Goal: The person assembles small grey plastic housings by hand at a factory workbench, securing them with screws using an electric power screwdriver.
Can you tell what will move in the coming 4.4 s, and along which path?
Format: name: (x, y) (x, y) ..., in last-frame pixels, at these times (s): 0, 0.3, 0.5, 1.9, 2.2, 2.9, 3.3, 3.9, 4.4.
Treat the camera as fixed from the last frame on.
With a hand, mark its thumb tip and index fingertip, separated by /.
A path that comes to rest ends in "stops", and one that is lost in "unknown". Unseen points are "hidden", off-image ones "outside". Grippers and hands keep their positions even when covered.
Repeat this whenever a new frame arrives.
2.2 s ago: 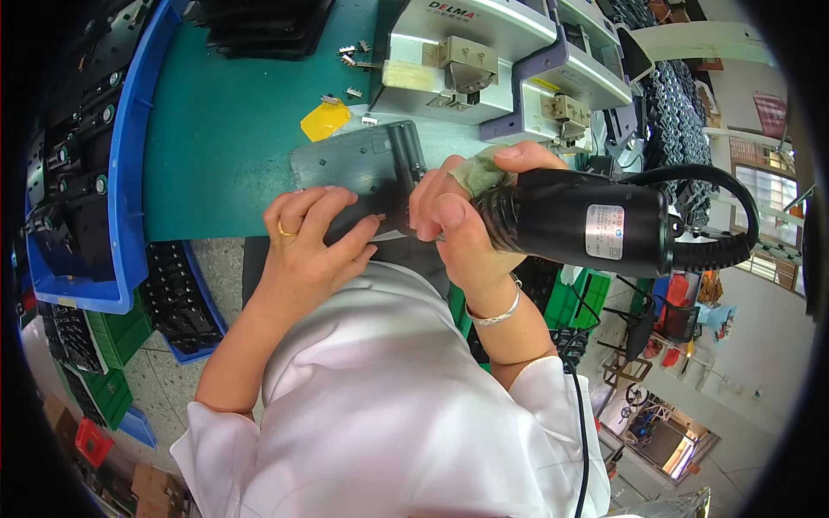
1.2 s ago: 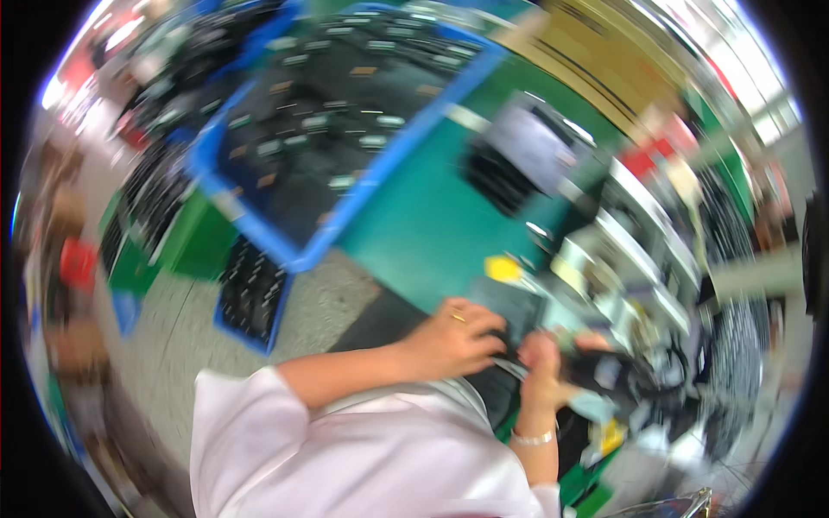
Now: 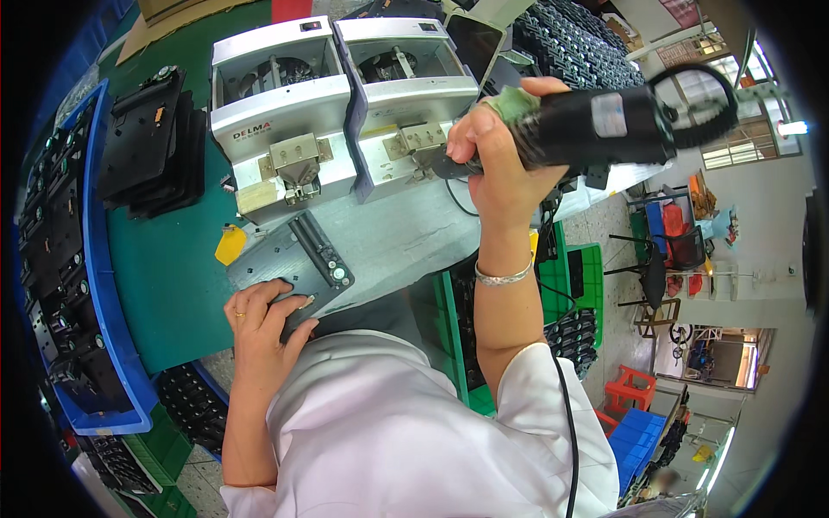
black electric screwdriver: (563, 132) (558, 179) (426, 280) (383, 339) (407, 276) (457, 230) (447, 236) (447, 222) (445, 226)
grey plastic housing: (291, 268) (296, 269) (301, 264) (295, 263) (295, 279) (53, 180) (130, 122) (141, 125) (141, 125)
left hand: (311, 328)/(299, 305) (311, 327)/(298, 306) (312, 321)/(303, 302) (301, 325)/(267, 281) (302, 339)/(263, 284) unknown
right hand: (472, 114)/(521, 79) (496, 156)/(535, 109) (337, 291)/(378, 227) (288, 322)/(314, 281) (323, 288)/(365, 220) (376, 239)/(414, 183) (378, 245)/(415, 194) (381, 232)/(415, 182) (395, 228)/(414, 176)

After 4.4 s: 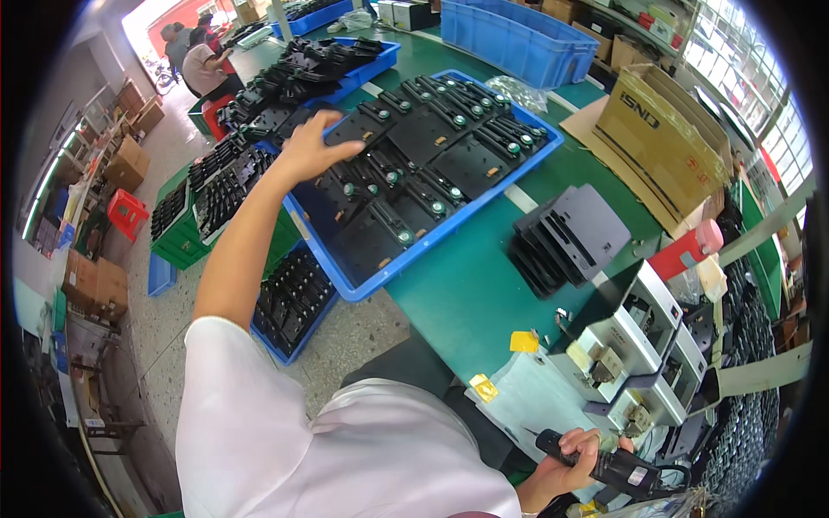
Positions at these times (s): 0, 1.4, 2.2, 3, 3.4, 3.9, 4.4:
black electric screwdriver: (606, 464) (603, 465) (662, 437) (683, 392) (620, 453) (610, 449) (592, 461)
grey plastic housing: hidden (336, 181) (504, 395) (505, 385) stops
left hand: (356, 149)/(338, 119) (371, 197)/(340, 150) (494, 442)/(547, 402) (481, 425)/(516, 400) (494, 431)/(515, 427) (496, 424)/(515, 424) (494, 424)/(516, 425)
right hand: (595, 441)/(623, 431) (594, 444)/(622, 430) (653, 395)/(687, 395) (654, 364)/(685, 351) (591, 423)/(632, 408) (580, 417)/(619, 407) (560, 412)/(594, 424)

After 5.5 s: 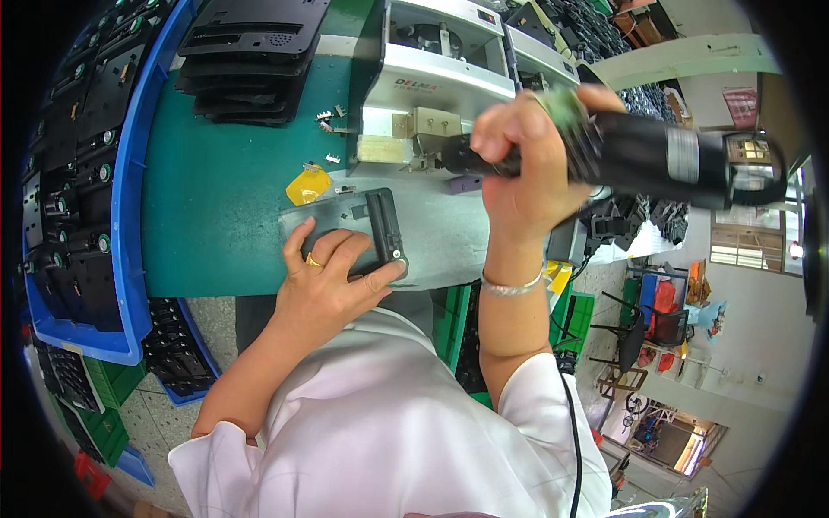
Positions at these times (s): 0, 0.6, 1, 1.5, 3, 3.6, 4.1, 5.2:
black electric screwdriver: (602, 153) (565, 268) (548, 273) (538, 291) (651, 196) (651, 175) (556, 276) (526, 291)
left hand: (379, 294)/(399, 271) (379, 290)/(395, 264) (381, 291)/(394, 265) (378, 290)/(394, 264) (372, 294)/(389, 263) (332, 304)/(335, 274) (336, 302)/(346, 280) (359, 295)/(356, 285)
right hand: (532, 107)/(586, 84) (498, 250)/(548, 201) (464, 261)/(514, 222) (446, 270)/(508, 240) (619, 158)/(646, 151) (611, 153)/(639, 126) (502, 262)/(549, 201) (454, 292)/(502, 217)

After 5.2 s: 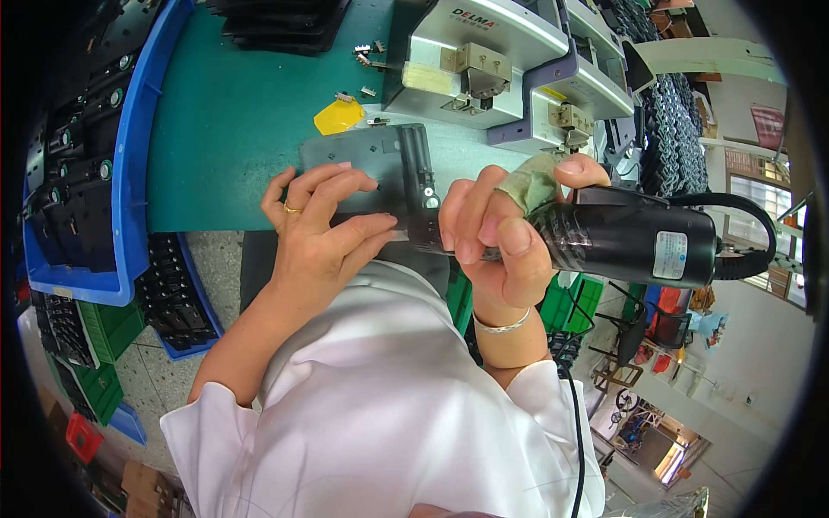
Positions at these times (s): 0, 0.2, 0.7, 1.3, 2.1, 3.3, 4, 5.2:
black electric screwdriver: (589, 237) (576, 225) (555, 210) (601, 256) (679, 210) (613, 232) (594, 244) (557, 239)
left hand: (382, 241)/(381, 228) (374, 236)/(376, 220) (370, 236)/(372, 223) (369, 244)/(368, 222) (366, 242)/(363, 221) (391, 241)/(388, 210) (394, 246)/(387, 231) (380, 242)/(375, 232)
right hand: (517, 226)/(564, 159) (480, 202)/(539, 154) (438, 196)/(503, 140) (518, 221)/(576, 202) (662, 163)/(690, 164) (583, 226)/(613, 159) (547, 235)/(596, 156) (455, 225)/(527, 151)

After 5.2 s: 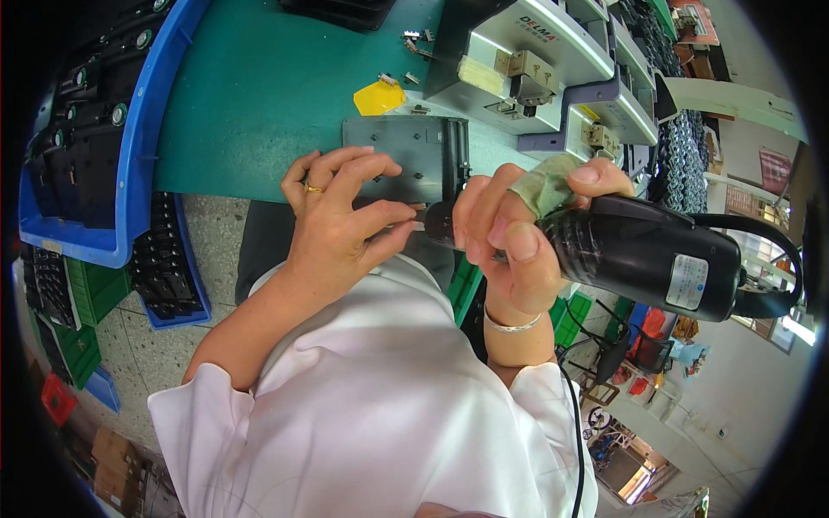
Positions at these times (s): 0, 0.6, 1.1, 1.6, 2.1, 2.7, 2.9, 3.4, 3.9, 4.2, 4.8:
black electric screwdriver: (602, 249) (575, 228) (561, 241) (640, 296) (630, 252) (623, 246) (631, 247) (656, 236) (678, 225) (694, 220) (684, 173)
grey plastic housing: (405, 168) (405, 168) (405, 163) (375, 184) outside outside stops
left hand: (402, 231)/(399, 220) (398, 232)/(394, 206) (391, 235)/(389, 170) (347, 259)/(345, 171) outside outside unknown
right hand: (514, 222)/(581, 165) (466, 198)/(531, 155) (451, 207)/(522, 186) (622, 286)/(640, 254) (612, 229)/(630, 208) (609, 216)/(630, 206) (620, 218)/(639, 204) unknown

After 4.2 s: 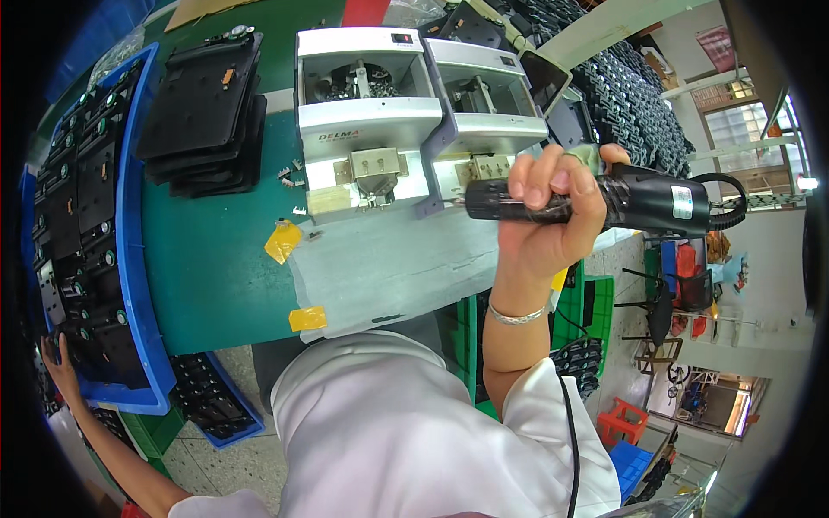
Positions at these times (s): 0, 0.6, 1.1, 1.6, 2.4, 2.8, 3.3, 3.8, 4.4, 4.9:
black electric screwdriver: (602, 202) (541, 176) (498, 112) (528, 271) (534, 277) (531, 294) (522, 301) (515, 302) (510, 285) (538, 272)
grey plastic housing: (52, 300) (57, 326) (323, 297) (336, 286) (329, 287) stops
right hand: (581, 174)/(607, 141) (464, 148)/(517, 108) (394, 143)/(427, 77) (478, 275)/(510, 208) (509, 271)/(541, 213) (510, 296)/(545, 226) (495, 307)/(533, 231) (482, 314)/(520, 235) (460, 285)/(508, 219) (510, 259)/(550, 206)

